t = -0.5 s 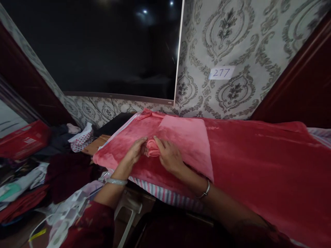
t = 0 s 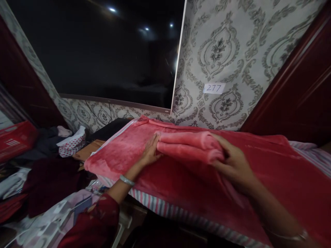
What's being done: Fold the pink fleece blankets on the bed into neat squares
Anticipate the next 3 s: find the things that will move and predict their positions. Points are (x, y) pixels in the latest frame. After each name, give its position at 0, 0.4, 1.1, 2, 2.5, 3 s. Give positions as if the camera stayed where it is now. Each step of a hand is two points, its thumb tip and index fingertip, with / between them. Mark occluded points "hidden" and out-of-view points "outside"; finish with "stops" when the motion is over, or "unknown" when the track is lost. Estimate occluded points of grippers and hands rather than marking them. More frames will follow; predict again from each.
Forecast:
folded pink fleece blanket: (190, 152) (243, 176) (227, 130) (198, 159) (200, 151) (197, 154)
left hand: (163, 154)/(161, 137) (165, 161)/(168, 157) (161, 125)/(162, 118) (167, 144)/(162, 140) (172, 135)/(168, 124) (162, 147)/(158, 144)

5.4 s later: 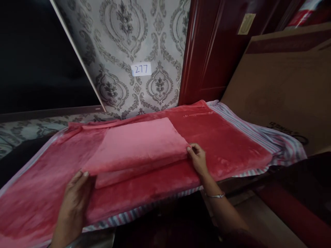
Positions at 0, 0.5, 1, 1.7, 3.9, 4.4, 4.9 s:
folded pink fleece blanket: (139, 147) (141, 148) (145, 148) (143, 149) (139, 158) stops
left hand: (94, 171)/(90, 172) (102, 172)/(103, 169) (89, 168)/(97, 165) (96, 175)/(97, 176) (102, 150)/(103, 151) unknown
right hand: (188, 147)/(189, 150) (185, 150)/(188, 153) (185, 151)/(188, 155) (183, 152)/(183, 149) (172, 132)/(173, 134) (171, 133)/(172, 134) (175, 132)/(173, 136)

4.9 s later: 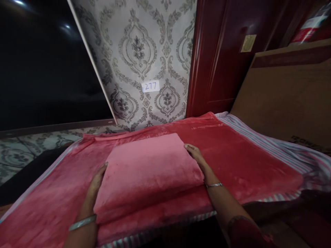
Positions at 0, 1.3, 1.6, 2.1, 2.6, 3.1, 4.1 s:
left hand: (111, 163)/(109, 164) (118, 150)/(117, 150) (118, 151)/(119, 150) (117, 151)/(119, 150) (107, 185)/(107, 183) (109, 191)/(106, 192) (103, 200)/(101, 196)
right hand: (184, 146)/(183, 149) (177, 140)/(176, 136) (177, 139)/(175, 135) (179, 140)/(177, 135) (195, 165)/(191, 154) (198, 169)/(196, 158) (202, 172)/(202, 173)

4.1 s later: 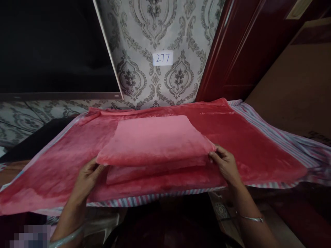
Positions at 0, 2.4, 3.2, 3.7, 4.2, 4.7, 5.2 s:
right hand: (207, 153)/(206, 153) (208, 150)/(209, 154) (204, 156)/(207, 145) (205, 159)/(199, 151) (189, 109)/(191, 96) (171, 123)/(168, 119) (173, 124)/(170, 119)

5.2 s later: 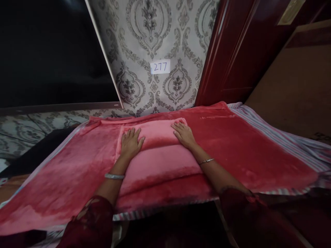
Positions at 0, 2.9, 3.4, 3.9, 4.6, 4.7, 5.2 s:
left hand: (142, 137)/(139, 130) (110, 180)/(106, 182) (114, 181)/(109, 184) unknown
right hand: (174, 131)/(171, 125) (209, 158)/(209, 162) (209, 162)/(208, 162) (205, 164)/(207, 165) (205, 165)/(210, 168) (205, 164)/(208, 167) (193, 148)/(193, 142)

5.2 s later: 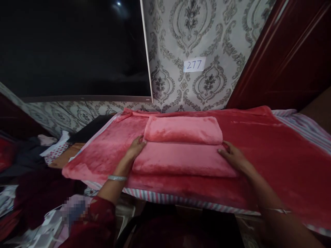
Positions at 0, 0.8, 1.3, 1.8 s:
left hand: (148, 141)/(146, 139) (144, 171)/(142, 154) (139, 167)/(142, 161) (161, 155)/(165, 148)
right hand: (219, 149)/(219, 143) (226, 172)/(227, 154) (233, 171)/(228, 159) (210, 158)/(204, 147)

